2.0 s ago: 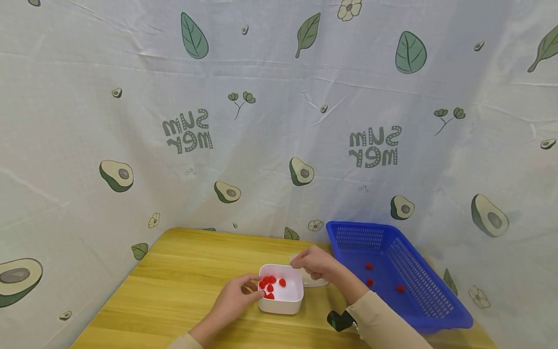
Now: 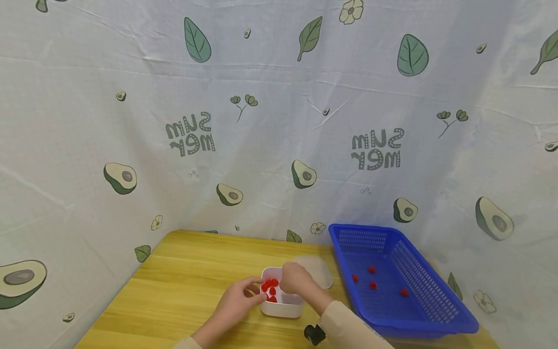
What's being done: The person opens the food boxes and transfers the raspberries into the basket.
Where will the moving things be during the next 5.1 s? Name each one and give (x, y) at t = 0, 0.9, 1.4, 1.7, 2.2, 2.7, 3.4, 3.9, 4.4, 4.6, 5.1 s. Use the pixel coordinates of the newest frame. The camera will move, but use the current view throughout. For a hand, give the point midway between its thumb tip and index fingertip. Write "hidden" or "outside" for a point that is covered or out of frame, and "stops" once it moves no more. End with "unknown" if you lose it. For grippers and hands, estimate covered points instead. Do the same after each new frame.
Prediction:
red raspberry: hidden hidden (272, 288) (272, 289) (272, 289) (272, 289) (278, 277) (295, 263) (320, 252) (329, 252) (348, 252)
right hand: (296, 286) (286, 290) (284, 288) (284, 289) (283, 290) (283, 290) (288, 280) (304, 267) (330, 255) (339, 255) (365, 256)

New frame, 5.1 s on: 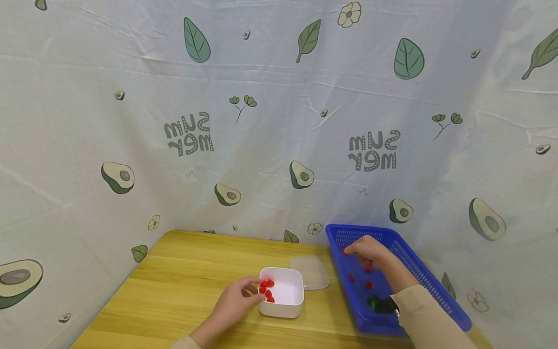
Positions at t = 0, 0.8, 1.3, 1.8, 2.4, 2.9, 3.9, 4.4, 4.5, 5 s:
red raspberry: (345, 252) (365, 263) (362, 284) stops
right hand: (362, 255) (382, 264) (381, 263) (351, 258) (326, 259) (308, 266) (285, 278) (277, 289) (276, 290) (277, 294)

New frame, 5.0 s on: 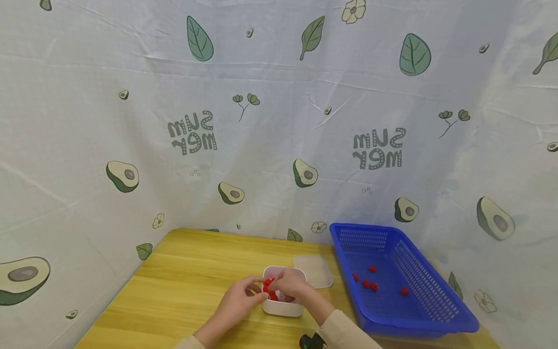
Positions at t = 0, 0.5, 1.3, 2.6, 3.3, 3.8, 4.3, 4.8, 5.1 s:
red raspberry: (272, 293) (271, 293) (271, 293) (271, 291) (272, 285) (275, 276) (287, 265) (305, 256) (316, 253)
right hand: (280, 293) (278, 293) (278, 293) (281, 294) (280, 286) (284, 277) (295, 265) (314, 256) (325, 252)

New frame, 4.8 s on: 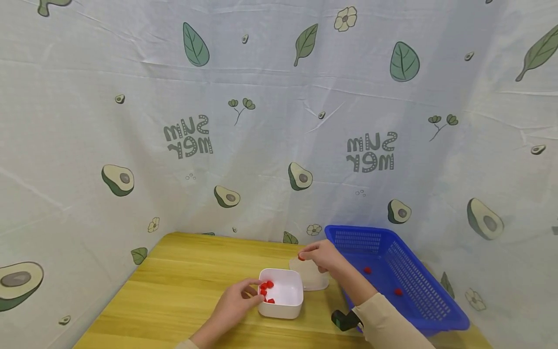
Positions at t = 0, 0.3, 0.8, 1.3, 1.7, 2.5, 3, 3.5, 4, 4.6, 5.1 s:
red raspberry: (301, 258) (311, 254) (326, 249) (345, 249) (356, 253) (366, 264) (362, 277) stops
right hand: (309, 257) (320, 254) (335, 250) (355, 250) (366, 254) (384, 265) (372, 262) (353, 248) (337, 247) (317, 256) (304, 263)

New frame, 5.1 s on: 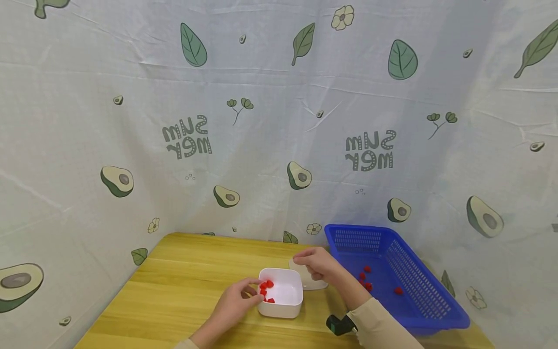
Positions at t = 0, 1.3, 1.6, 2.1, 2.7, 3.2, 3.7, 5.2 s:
right hand: (304, 262) (279, 276) (274, 282) (275, 292) (274, 298) stops

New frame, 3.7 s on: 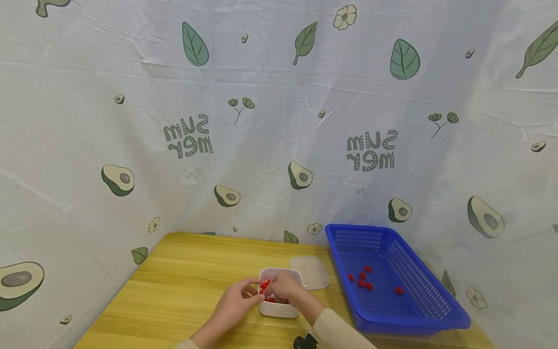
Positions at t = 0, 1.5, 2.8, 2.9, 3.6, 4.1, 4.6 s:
red raspberry: (264, 291) (265, 292) (279, 268) (282, 265) (305, 252) (324, 248) (344, 250)
right hand: (274, 299) (274, 298) (291, 270) (294, 268) (318, 255) (337, 252) (358, 254)

